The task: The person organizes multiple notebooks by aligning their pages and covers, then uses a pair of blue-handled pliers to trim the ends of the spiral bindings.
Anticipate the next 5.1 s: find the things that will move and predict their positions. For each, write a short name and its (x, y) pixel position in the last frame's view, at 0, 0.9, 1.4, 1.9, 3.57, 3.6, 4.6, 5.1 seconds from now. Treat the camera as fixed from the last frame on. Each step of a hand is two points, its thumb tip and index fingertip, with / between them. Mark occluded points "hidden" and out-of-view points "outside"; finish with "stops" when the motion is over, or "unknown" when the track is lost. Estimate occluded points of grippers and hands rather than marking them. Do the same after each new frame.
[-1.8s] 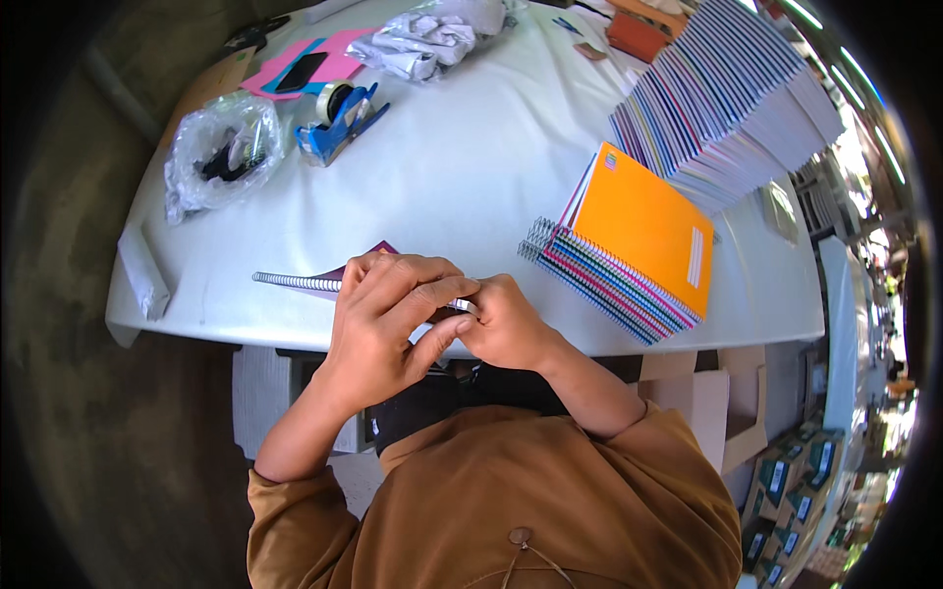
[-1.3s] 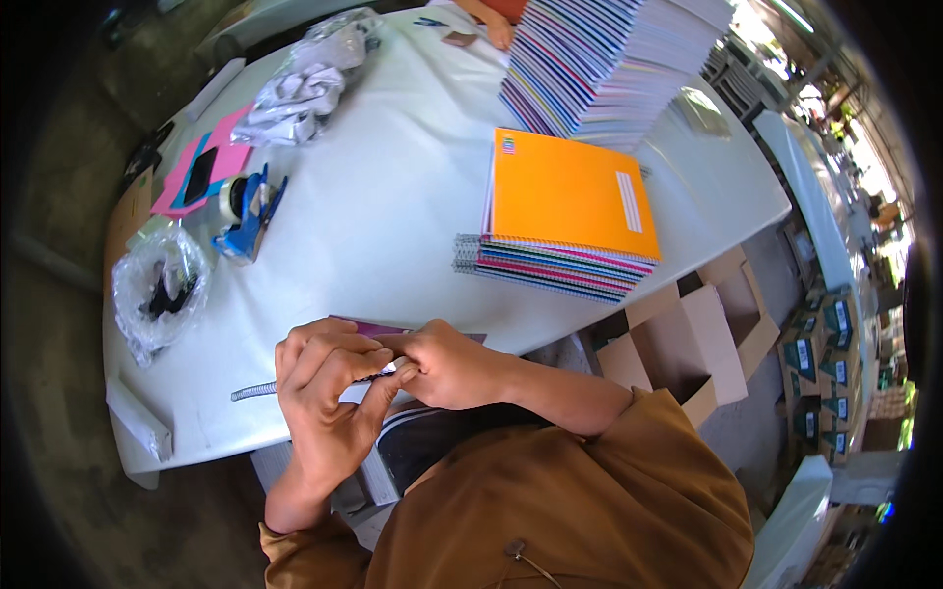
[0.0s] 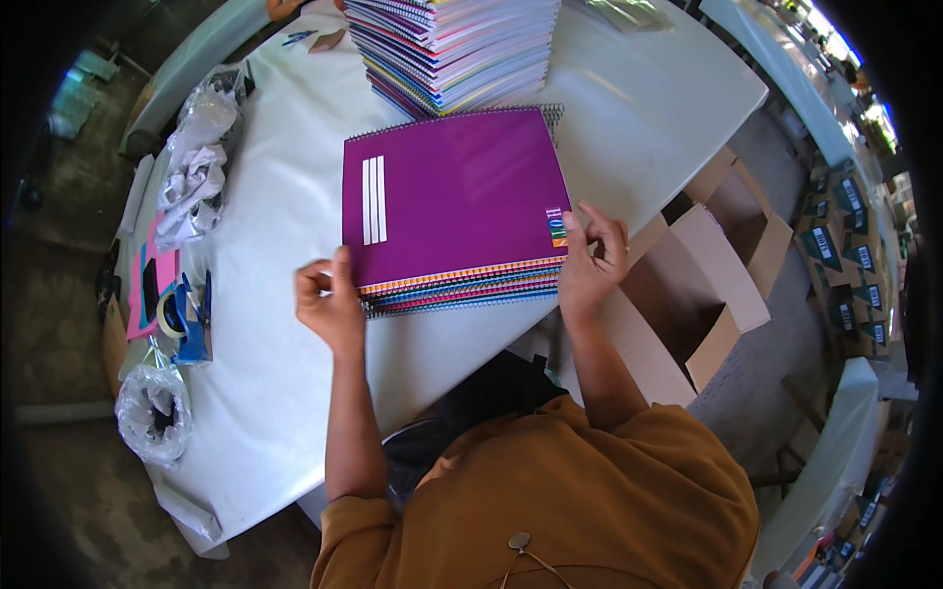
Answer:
purple spiral notebook: (454, 199) (413, 293) (323, 348) stops
short stack of colorful spiral notebooks: (460, 286) (424, 381) (398, 395) stops
blue-handled pliers: (206, 302) (206, 302) (206, 302) (206, 302) (276, 431) (277, 431) (358, 465) (357, 460)
left hand: (328, 251)/(330, 263) (302, 328)/(335, 312) (215, 398)/(210, 392) (233, 292)/(217, 284) (298, 432)/(263, 431) (298, 432)/(267, 432) (366, 445)/(379, 425) (359, 434)/(379, 425)
right hand: (575, 215)/(586, 201) (508, 286)/(488, 281) (626, 268)/(628, 196) (400, 419)/(363, 383) (349, 390)/(343, 378) (348, 389)/(343, 378) (338, 403)/(331, 390) (333, 398)/(333, 390)

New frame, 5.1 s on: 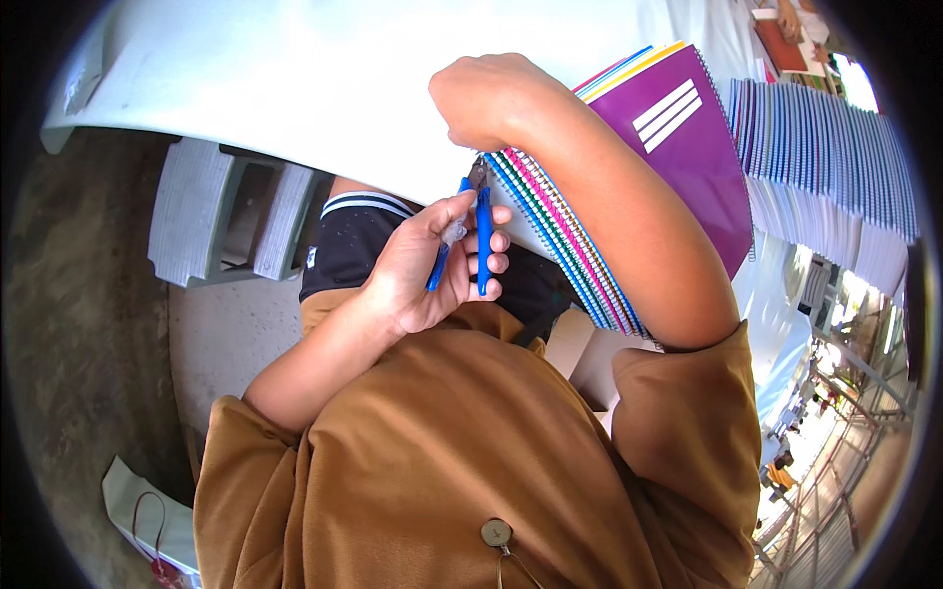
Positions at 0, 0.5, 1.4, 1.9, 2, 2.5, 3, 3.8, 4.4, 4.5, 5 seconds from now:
blue-handled pliers: (470, 224) (473, 217) (473, 215) (464, 231) (462, 232) (464, 221) (468, 223) (471, 217) (491, 232) (488, 220) (498, 214)
left hand: (464, 191)/(510, 217) (471, 180)/(506, 218) (457, 175)/(504, 220) (473, 179)/(511, 231) (473, 180)/(512, 232) (475, 173)/(516, 220) (491, 173)/(525, 220) (474, 173)/(515, 221) (486, 182)/(529, 233) (484, 176)/(534, 225) (483, 162)/(533, 217)
right hand: (472, 122)/(474, 116) (470, 125)/(473, 118) (474, 117)/(473, 112) (500, 134)/(481, 132) (498, 133)/(479, 132) (485, 123)/(473, 116) (484, 125)/(470, 119) (478, 117)/(473, 112) (498, 116)/(499, 107) (499, 115)/(501, 106) (495, 109)/(495, 100)

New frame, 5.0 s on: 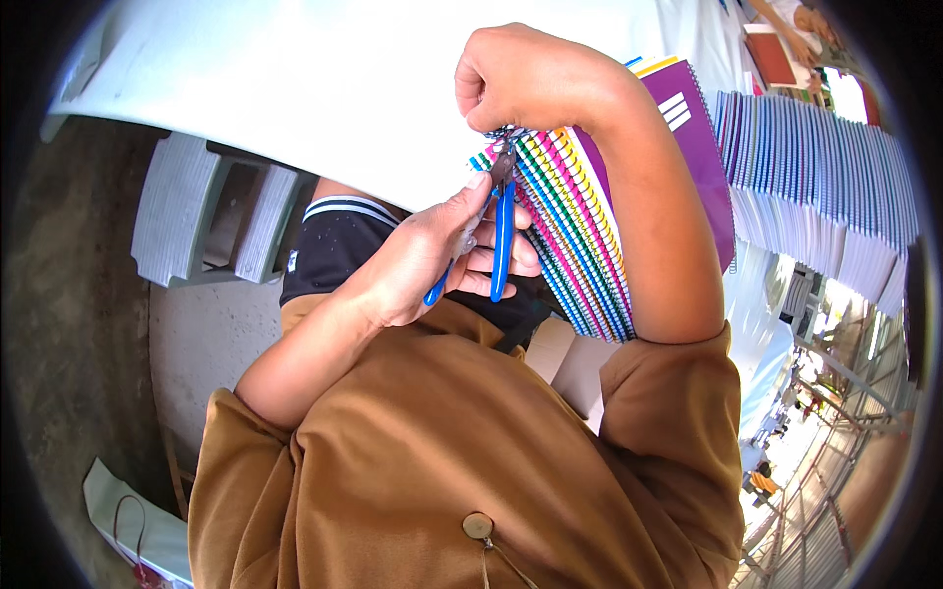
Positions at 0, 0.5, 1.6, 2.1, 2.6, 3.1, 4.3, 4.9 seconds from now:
blue-handled pliers: (488, 221) (497, 222) (503, 215) (295, 52) (295, 52) (330, 50) (509, 232) (507, 227)
bunch of black wire coil clippings: hidden (499, 131) (460, 97) outside hidden hidden hidden hidden
left hand: (473, 168)/(521, 225) (482, 167)/(530, 227) (454, 144)/(511, 214) (302, 14)/outside unknown
right hand: (486, 116)/(487, 107) (484, 115)/(482, 101) (443, 77)/(447, 67) outside outside unknown

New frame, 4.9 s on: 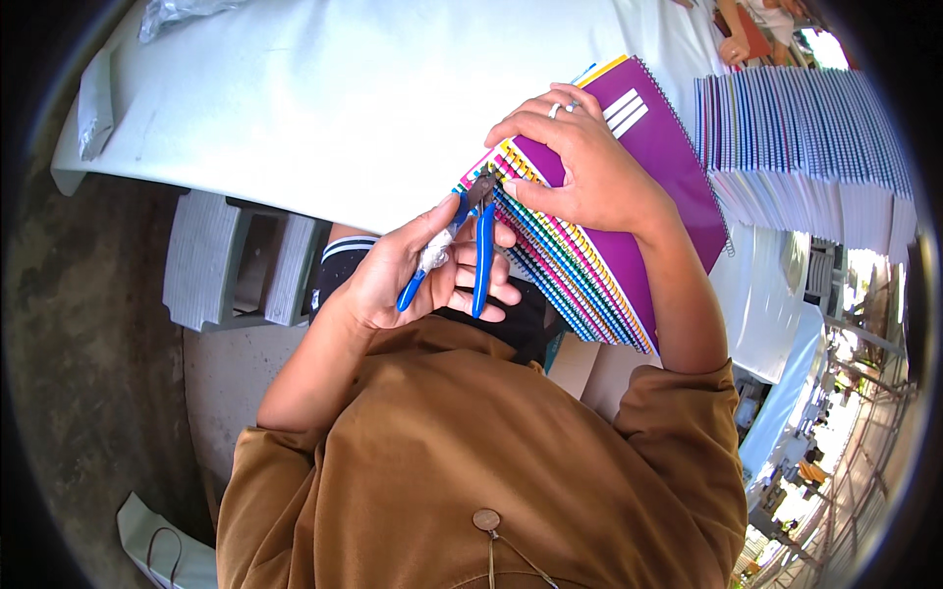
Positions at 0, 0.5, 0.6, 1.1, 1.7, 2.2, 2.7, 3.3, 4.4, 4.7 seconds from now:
blue-handled pliers: (464, 240) (464, 239) (462, 212) (448, 247) (457, 208) (448, 218) (439, 222) (421, 253) (427, 251) (434, 224)
left hand: (439, 193)/(501, 244) (459, 204)/(486, 244) (469, 214)/(461, 224) (440, 192)/(498, 242) (457, 214)/(464, 240) (454, 217)/(463, 244) (441, 218)/(457, 249) (420, 204)/(467, 244) (417, 204)/(456, 247) (428, 226)/(393, 213)

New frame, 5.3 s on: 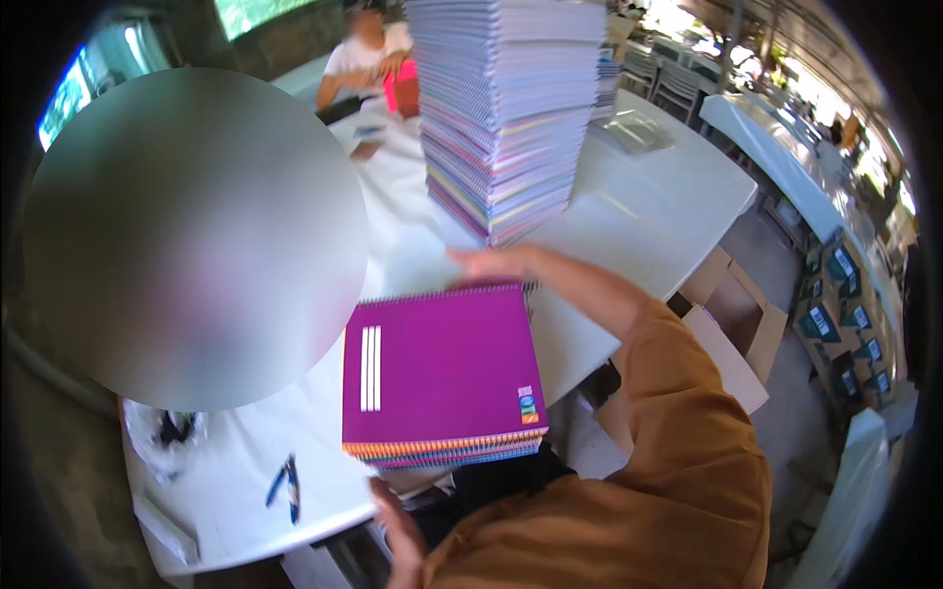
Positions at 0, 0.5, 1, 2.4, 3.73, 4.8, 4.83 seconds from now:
purple spiral notebook: (442, 368) (446, 362) (434, 349) stops
short stack of colorful spiral notebooks: (445, 446) (482, 390) stops
blue-handled pliers: (286, 484) (286, 484) hidden (297, 484) (410, 455) (391, 454) (390, 453)
left hand: (371, 498)/(365, 479) (337, 339)/(381, 335) (299, 334)/(344, 328) (314, 483)/(288, 478) (404, 431)/(447, 434) (380, 428)/(430, 431) (380, 426)/(430, 428)
right hand: (446, 241)/(444, 278) (517, 377)/(477, 388) (502, 366)/(515, 357) (380, 411)/(356, 370) (378, 403)/(380, 391) (368, 406)/(372, 394) (368, 406)/(371, 394)

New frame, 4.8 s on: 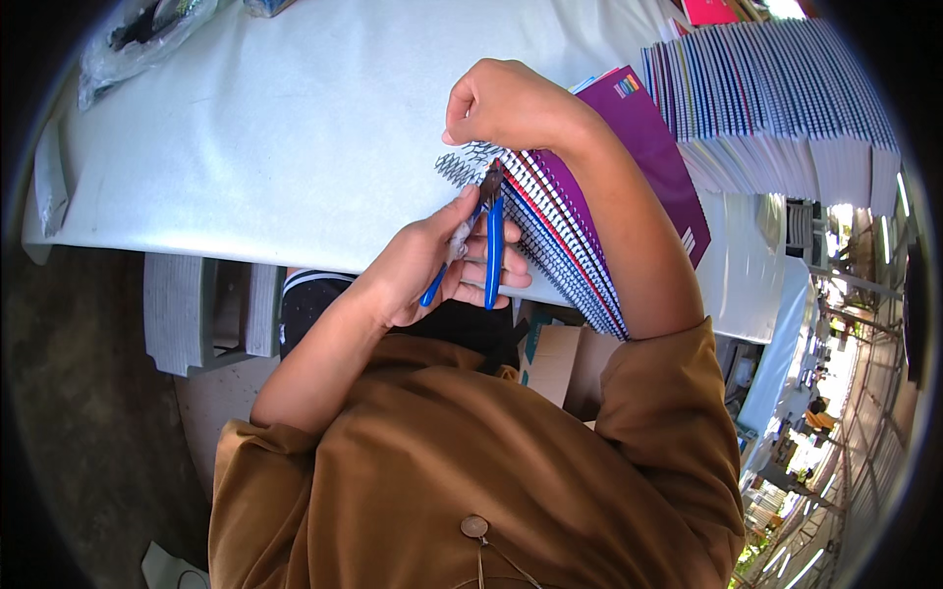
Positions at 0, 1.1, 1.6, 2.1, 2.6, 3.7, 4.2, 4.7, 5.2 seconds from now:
blue-handled pliers: (479, 233) (484, 219) (485, 216) (479, 223) (482, 215) (482, 182) (467, 220) (474, 226) (464, 228)
bunch of black wire coil clippings: hidden (465, 139) (466, 134) (551, 32) (825, 96) (573, 151) hidden hidden hidden
left hand: (465, 179)/(512, 234) (473, 163)/(507, 225) (466, 161)/(526, 215) (460, 163)/(513, 223) (456, 162)/(531, 214) (490, 181)/(465, 201) (454, 168)/(504, 223) (463, 179)/(492, 221) (452, 177)/(504, 225)
right hand: (453, 140)/(465, 130) (442, 126)/(451, 116) (440, 115)/(450, 108) outside/(526, 11) unknown

